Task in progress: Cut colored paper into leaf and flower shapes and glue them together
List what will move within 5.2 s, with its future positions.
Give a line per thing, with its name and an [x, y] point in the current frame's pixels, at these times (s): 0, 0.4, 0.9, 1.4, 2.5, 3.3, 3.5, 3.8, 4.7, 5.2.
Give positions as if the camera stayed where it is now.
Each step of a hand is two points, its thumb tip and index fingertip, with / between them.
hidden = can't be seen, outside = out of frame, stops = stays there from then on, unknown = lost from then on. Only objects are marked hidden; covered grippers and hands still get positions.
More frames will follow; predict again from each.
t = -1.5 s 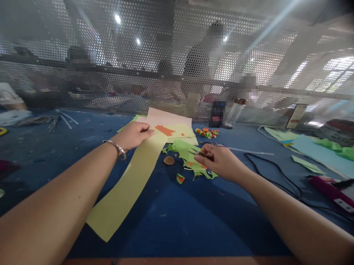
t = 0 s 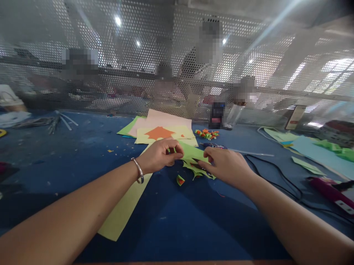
thin yellow paper sliver: [177, 152] [177, 152] [189, 160] [189, 161] [190, 162] stops
left hand: [184, 156]/[182, 158] [185, 156]/[182, 157] [191, 156]/[187, 166] [192, 158]/[190, 163] [192, 159]/[191, 164] [195, 164]/[191, 166] [195, 164]/[190, 167] [194, 163]/[190, 167] [194, 165]/[190, 167] [195, 167]/[189, 163]
right hand: [199, 162]/[206, 160] [198, 159]/[196, 160] [200, 158]/[197, 161] [193, 164]/[191, 167] [191, 159]/[195, 153] [193, 159]/[194, 163] stops

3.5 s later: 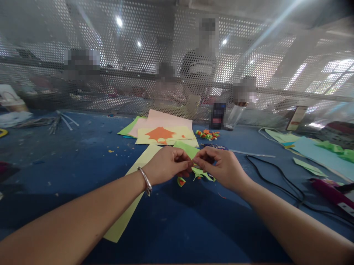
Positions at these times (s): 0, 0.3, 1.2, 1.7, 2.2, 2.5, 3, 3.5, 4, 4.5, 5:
small thread snips: [202, 167] [202, 167] [202, 167] [202, 167] [202, 167] [202, 167] [202, 167] [201, 163] [200, 163] [199, 162] [199, 160]
thin yellow paper sliver: [192, 162] [193, 163] [193, 162] [193, 163] [189, 161] [186, 153] [178, 142] [179, 144] [181, 146] [180, 147] [179, 144]
jagged green paper scrap: [201, 174] [201, 174] [201, 174] [201, 174] [201, 174] [201, 174] [201, 174] [196, 169] [194, 164] stops
left hand: [197, 165]/[192, 168] [196, 164]/[192, 168] [196, 166]/[191, 168] [196, 168]/[191, 164] [192, 170]/[193, 162] [188, 158]/[186, 154] [180, 146]/[178, 144] [182, 147]/[180, 145] [183, 150]/[181, 148] [183, 149]/[181, 148] [182, 147]/[179, 145]
right hand: [195, 160]/[196, 164] [195, 160]/[196, 164] [196, 159]/[197, 164] [196, 159]/[197, 164] [193, 161]/[196, 167] [202, 154]/[202, 157] [210, 168]/[209, 168] [201, 174]/[197, 168] [208, 168]/[197, 167] [203, 169]/[199, 170] [205, 174]/[204, 175]

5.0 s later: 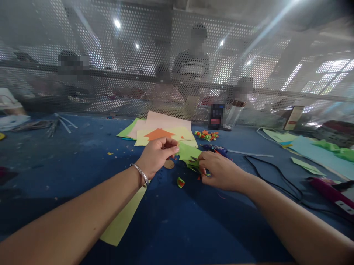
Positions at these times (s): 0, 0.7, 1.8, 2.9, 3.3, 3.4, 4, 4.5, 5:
thin yellow paper sliver: [178, 146] [178, 146] [183, 155] [182, 161] [182, 163] [182, 163] [183, 165] stops
jagged green paper scrap: [193, 166] [194, 166] [196, 167] [196, 167] [196, 167] [196, 167] [196, 167] [196, 167] [196, 173]
left hand: [181, 148]/[178, 146] [180, 149]/[178, 146] [189, 156]/[183, 152] [189, 154]/[181, 159] [189, 157]/[183, 158] [189, 157]/[185, 156] [188, 159]/[188, 157] [188, 161]/[187, 157] [188, 162]/[185, 158]
right hand: [204, 175]/[203, 176] [204, 175]/[203, 174] [203, 162]/[200, 161] [202, 161]/[197, 164] [202, 163]/[196, 165] [202, 163]/[196, 165] [202, 164]/[196, 167] [201, 165]/[195, 165] [198, 163]/[195, 167]

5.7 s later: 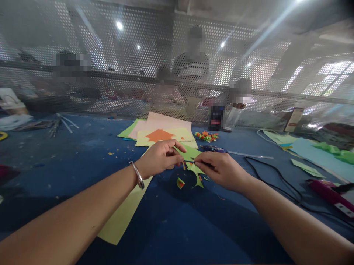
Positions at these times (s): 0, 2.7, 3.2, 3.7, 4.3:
thin yellow paper sliver: [184, 164] hidden hidden hidden [189, 157]
right hand: [198, 164]/[195, 168] [199, 159]/[190, 158] [198, 158]/[190, 157] [198, 157]/[192, 157] [196, 158]/[189, 157]

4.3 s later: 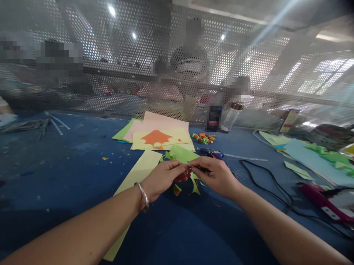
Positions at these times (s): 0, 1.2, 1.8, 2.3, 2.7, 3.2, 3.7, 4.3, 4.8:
small thread snips: [195, 167] [195, 173] [195, 175] [192, 173] [196, 165] [195, 164] [196, 163] [204, 169] [204, 169]
thin yellow paper sliver: [187, 167] [187, 175] [185, 175] [184, 173] hidden hidden hidden [173, 172] [174, 169]
left hand: [191, 166]/[190, 175] [188, 176]/[187, 181] [185, 177]/[184, 182] [184, 174]/[179, 180] [178, 160]/[176, 166] [177, 164]/[179, 162] [175, 167]/[180, 159] [177, 170]/[182, 162] [181, 166]/[181, 160]
right hand: [194, 169]/[186, 168] [191, 176]/[189, 179] [190, 177]/[188, 180] [190, 176]/[188, 180] [198, 168]/[196, 173] [196, 167]/[198, 171] [198, 162]/[198, 166] [206, 155]/[205, 155] [207, 160]/[206, 160]

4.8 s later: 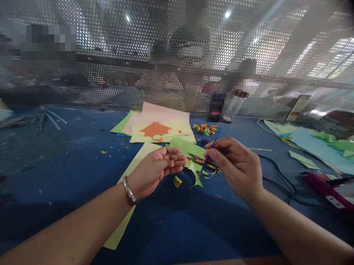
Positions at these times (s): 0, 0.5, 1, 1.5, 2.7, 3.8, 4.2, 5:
thin yellow paper sliver: [172, 163] [169, 157] [171, 158] [172, 160] hidden [184, 168] [184, 167] [182, 170]
blue paintbrush: [211, 151] [205, 190] [221, 168] [217, 172] [194, 181] [202, 173] [205, 171] [203, 165]
left hand: [179, 159]/[180, 153] [174, 155]/[176, 147] [176, 156]/[177, 147] [182, 156]/[178, 148] [189, 179]/[185, 147] [190, 170]/[185, 175] [190, 167]/[185, 175] [176, 178]/[181, 175]
right hand: [208, 153]/[207, 152] [196, 166]/[188, 168] [197, 163]/[190, 170] [193, 170]/[187, 176] [190, 177]/[183, 177] [191, 167]/[187, 164] [193, 166]/[189, 164] [197, 166]/[196, 166]

